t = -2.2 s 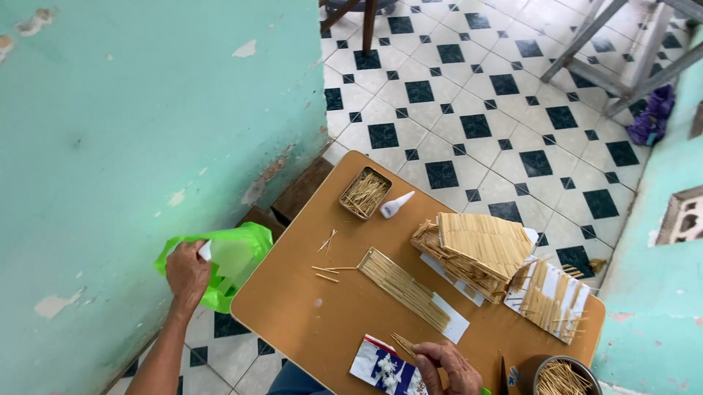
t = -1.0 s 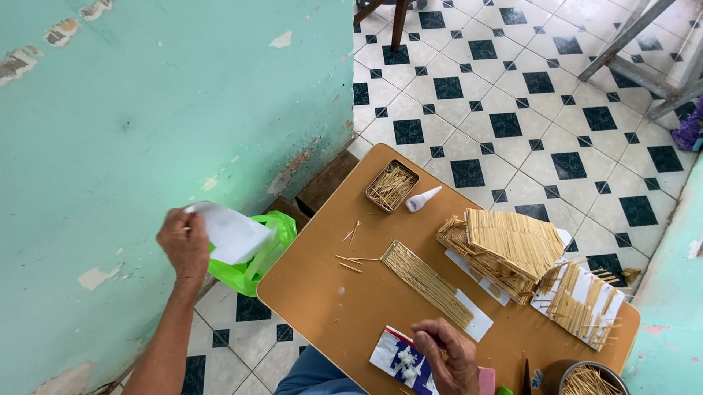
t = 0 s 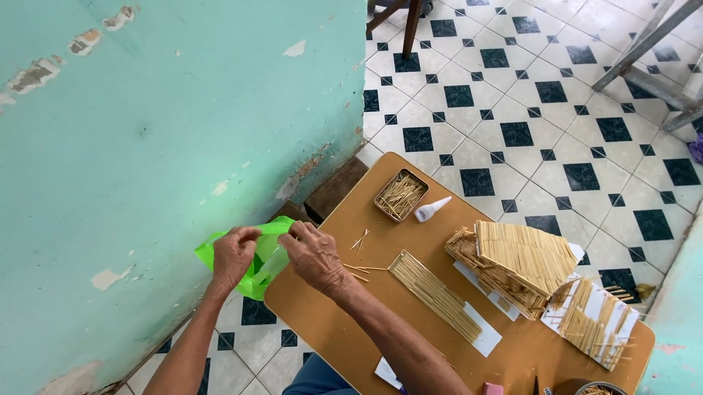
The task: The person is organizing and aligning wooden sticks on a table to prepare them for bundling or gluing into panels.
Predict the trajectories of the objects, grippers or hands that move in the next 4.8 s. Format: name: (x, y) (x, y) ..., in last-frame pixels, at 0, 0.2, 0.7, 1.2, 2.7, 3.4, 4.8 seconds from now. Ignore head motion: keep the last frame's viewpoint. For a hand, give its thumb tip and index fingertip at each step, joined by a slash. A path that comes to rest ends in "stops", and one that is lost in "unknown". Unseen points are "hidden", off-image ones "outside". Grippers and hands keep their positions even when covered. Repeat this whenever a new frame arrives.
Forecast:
white paper sheet: hidden hidden hidden hidden (225, 255) (244, 256) (238, 265)
left hand: (250, 242)/(260, 233) (263, 260)/(271, 261) (278, 239)/(274, 239) (262, 236)/(262, 241) (239, 240)/(232, 232) (239, 255)/(245, 236) (228, 246)/(229, 258)
right hand: (288, 241)/(284, 244) (292, 244)/(288, 250) (285, 259)/(269, 240) (286, 258)/(273, 244) (297, 259)/(293, 255) (273, 262)/(261, 238) (243, 270)/(255, 286)

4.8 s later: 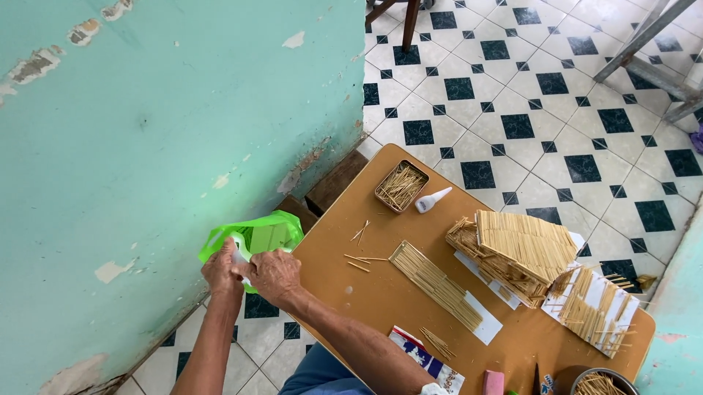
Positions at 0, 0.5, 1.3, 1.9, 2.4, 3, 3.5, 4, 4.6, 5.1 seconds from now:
white paper sheet: (239, 259) (242, 264) (235, 248) (245, 251) (225, 253) (236, 251) (237, 253) hidden hidden hidden
left hand: (230, 241)/(231, 253) (233, 242)/(236, 245) (244, 247)/(248, 254) (221, 231)/(243, 251) (217, 256)/(242, 246) (239, 256)/(219, 246) (230, 262)/(231, 255) (244, 259)/(249, 251) (246, 251)/(245, 259) (246, 237)/(241, 224)
right hand: (245, 263)/(257, 279) (260, 275)/(257, 277) (251, 260)/(256, 263) (244, 257)/(257, 265) (238, 263)/(234, 257) (236, 256)/(245, 257) (242, 245)/(252, 256) (259, 304)/(250, 300) (491, 381)/(474, 365) (510, 351)/(504, 336)

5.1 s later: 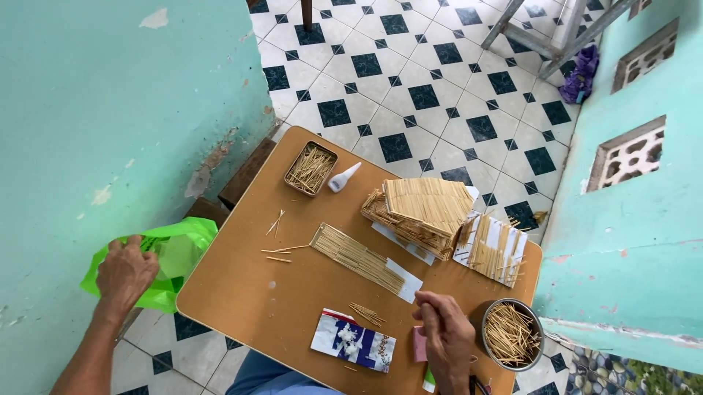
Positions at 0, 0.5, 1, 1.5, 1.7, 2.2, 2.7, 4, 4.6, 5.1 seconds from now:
left hand: (147, 253)/(138, 241) (146, 239)/(127, 247) (350, 286)/(377, 259) (367, 284)/(391, 259) (366, 283)/(389, 257) (383, 271)/(398, 252) (373, 263)/(389, 254) (365, 271)/(372, 263) (324, 277)/(332, 264) (289, 265)/(295, 258)
right hand: (425, 306)/(418, 294) (411, 285)/(409, 266) (416, 286)/(424, 266) (405, 285)/(413, 266) (406, 284)/(414, 265) (417, 281)/(417, 267) (416, 294)/(416, 281) (403, 314)/(403, 304) (394, 328)/(393, 315) (404, 327)/(405, 316)

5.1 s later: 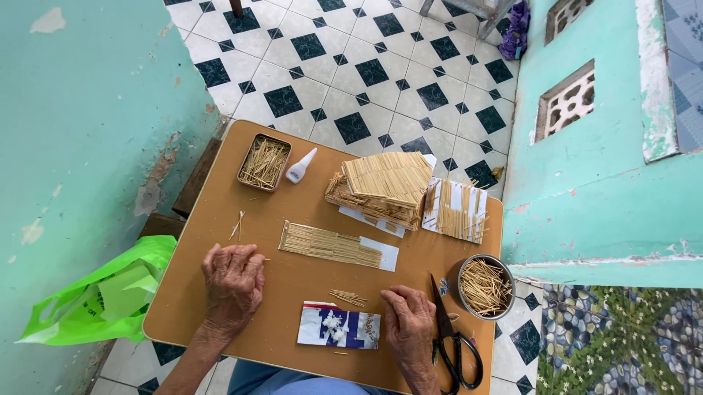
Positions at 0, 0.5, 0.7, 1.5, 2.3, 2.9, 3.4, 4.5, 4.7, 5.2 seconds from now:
left hand: (258, 264)/(263, 256) (254, 268)/(261, 252) (262, 270)/(267, 261) (329, 288)/(338, 279) (353, 266)/(362, 249) (350, 265)/(359, 253) (353, 265)/(363, 244) (355, 263)/(366, 244) (355, 265)/(366, 238) (346, 275)/(368, 245)
right hand: (385, 301)/(384, 291) (368, 301)/(369, 294) (364, 300)/(367, 295) (382, 303)/(376, 294) (386, 247)/(387, 245) (381, 246)/(384, 244) (390, 255)/(379, 243) (386, 260)/(380, 238) (379, 271)/(377, 243) (399, 264)/(405, 241)

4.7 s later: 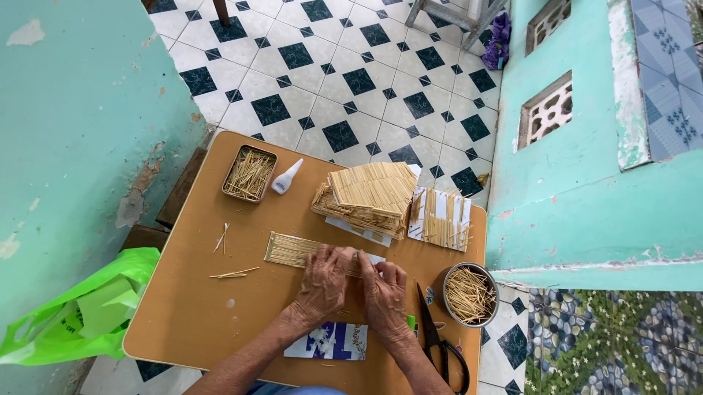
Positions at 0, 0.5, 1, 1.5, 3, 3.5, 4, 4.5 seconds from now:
left hand: (342, 276)/(353, 249) (333, 286)/(355, 255) (335, 283)/(353, 254) (335, 280)/(351, 257) (309, 306)/(323, 297) (316, 306)/(327, 296) (342, 306)/(342, 300) (338, 301)/(336, 302)
right hand: (366, 281)/(364, 254) (386, 274)/(391, 251) (365, 272)/(364, 249) (371, 269)/(365, 253) (356, 318)/(342, 305) (359, 315)/(349, 305) (350, 306)/(351, 302) (357, 310)/(356, 303)

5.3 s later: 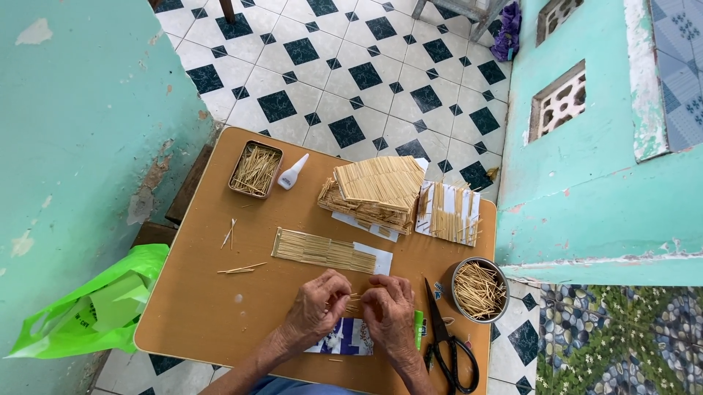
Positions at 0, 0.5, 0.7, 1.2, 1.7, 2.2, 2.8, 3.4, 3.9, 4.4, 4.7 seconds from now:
thin wooden stick: (356, 297) (360, 294) (362, 296) (363, 277) (364, 261) (360, 257) (358, 255) (356, 254) hidden hidden hidden
left hand: (345, 294)/(349, 295) (354, 294)/(354, 297) (357, 297)/(358, 299) (360, 294)/(360, 302) (342, 267)/(350, 256) (341, 270)/(350, 259) (340, 270)/(350, 259) (340, 267)/(352, 254) (344, 269)/(356, 246) stops
right hand: (364, 302)/(367, 298) (368, 297)/(370, 291) (377, 293)/(377, 284) (367, 298)/(363, 293) (385, 257)/(381, 254) (371, 253)/(370, 250) (371, 252)/(367, 249) (368, 253)/(364, 247) (366, 250)/(365, 250) (392, 247)/(385, 241) (378, 259)/(375, 246)

